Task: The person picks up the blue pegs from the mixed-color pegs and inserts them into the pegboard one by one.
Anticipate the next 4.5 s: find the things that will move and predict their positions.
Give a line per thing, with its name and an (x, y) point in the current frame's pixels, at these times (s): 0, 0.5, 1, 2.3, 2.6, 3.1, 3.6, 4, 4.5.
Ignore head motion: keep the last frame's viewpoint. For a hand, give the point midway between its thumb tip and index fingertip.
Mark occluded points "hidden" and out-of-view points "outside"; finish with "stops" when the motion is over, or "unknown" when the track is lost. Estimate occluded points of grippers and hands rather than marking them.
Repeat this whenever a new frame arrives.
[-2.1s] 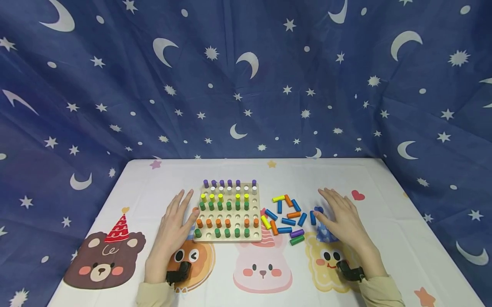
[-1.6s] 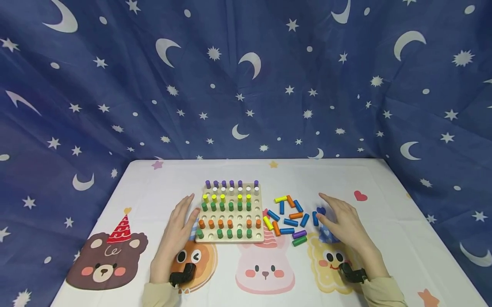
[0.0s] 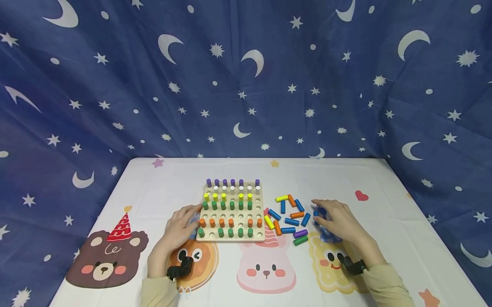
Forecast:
blue peg: (316, 216) (316, 216) (315, 215) (314, 216) (309, 214) (299, 210) (283, 207) (274, 206) (261, 205)
right hand: (312, 210) (314, 212) (313, 214) (312, 216) (307, 214) (296, 211) (282, 208) (272, 207) (259, 207)

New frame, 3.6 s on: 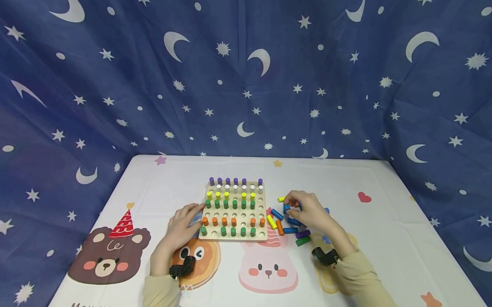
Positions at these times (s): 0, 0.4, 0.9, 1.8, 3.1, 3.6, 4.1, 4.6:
blue peg: (287, 207) (278, 206) (264, 204) (243, 202) (215, 203) (209, 207) (206, 209) (206, 210)
right hand: (285, 209) (275, 207) (262, 206) (240, 204) (214, 203) (209, 208) (205, 209) (205, 210)

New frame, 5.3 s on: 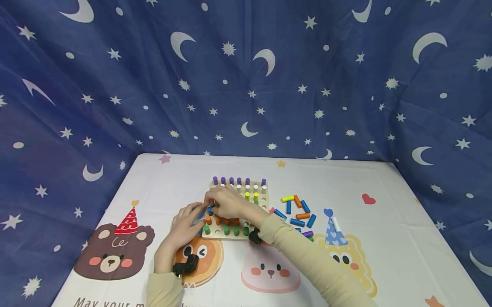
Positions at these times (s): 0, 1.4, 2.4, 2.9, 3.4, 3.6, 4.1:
right hand: (209, 208) (254, 205) (288, 216) stops

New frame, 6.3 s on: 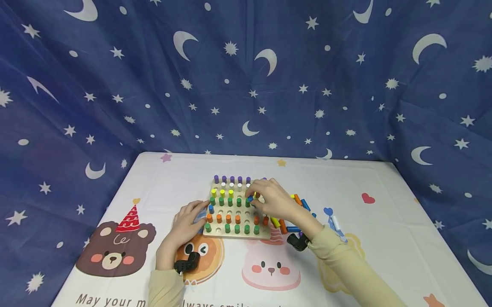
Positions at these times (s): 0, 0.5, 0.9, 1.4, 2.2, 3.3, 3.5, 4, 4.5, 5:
blue peg: (250, 200) (234, 199) (225, 201) (221, 204) (220, 208) stops
right hand: (248, 200) (232, 201) (223, 203) (219, 205) (218, 207) (218, 207) (219, 207) (229, 203) (246, 201) (265, 205)

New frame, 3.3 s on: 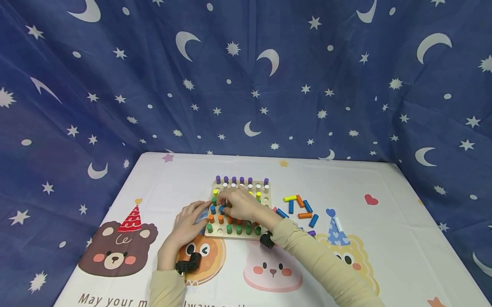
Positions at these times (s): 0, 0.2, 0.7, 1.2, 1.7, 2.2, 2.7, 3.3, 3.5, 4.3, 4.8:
blue peg: (296, 230) (296, 230) (296, 230) (296, 230) (296, 230) (296, 230) (296, 230) (296, 229) (296, 230) (294, 226) (288, 221)
right hand: (220, 208) (220, 207) (230, 204) (247, 202) (267, 206) (282, 214) (290, 224) (290, 230) (289, 230) (289, 228) (285, 221)

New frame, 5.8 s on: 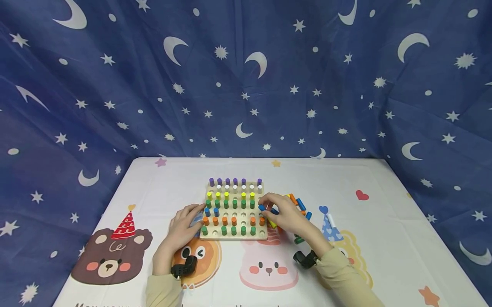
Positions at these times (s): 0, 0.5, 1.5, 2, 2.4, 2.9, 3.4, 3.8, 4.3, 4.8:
blue peg: (262, 207) (250, 204) (228, 203) (225, 206) (225, 209) stops
right hand: (259, 209) (247, 206) (227, 204) (224, 206) (224, 208) (223, 209) (223, 209) (223, 210) (223, 210) (229, 208)

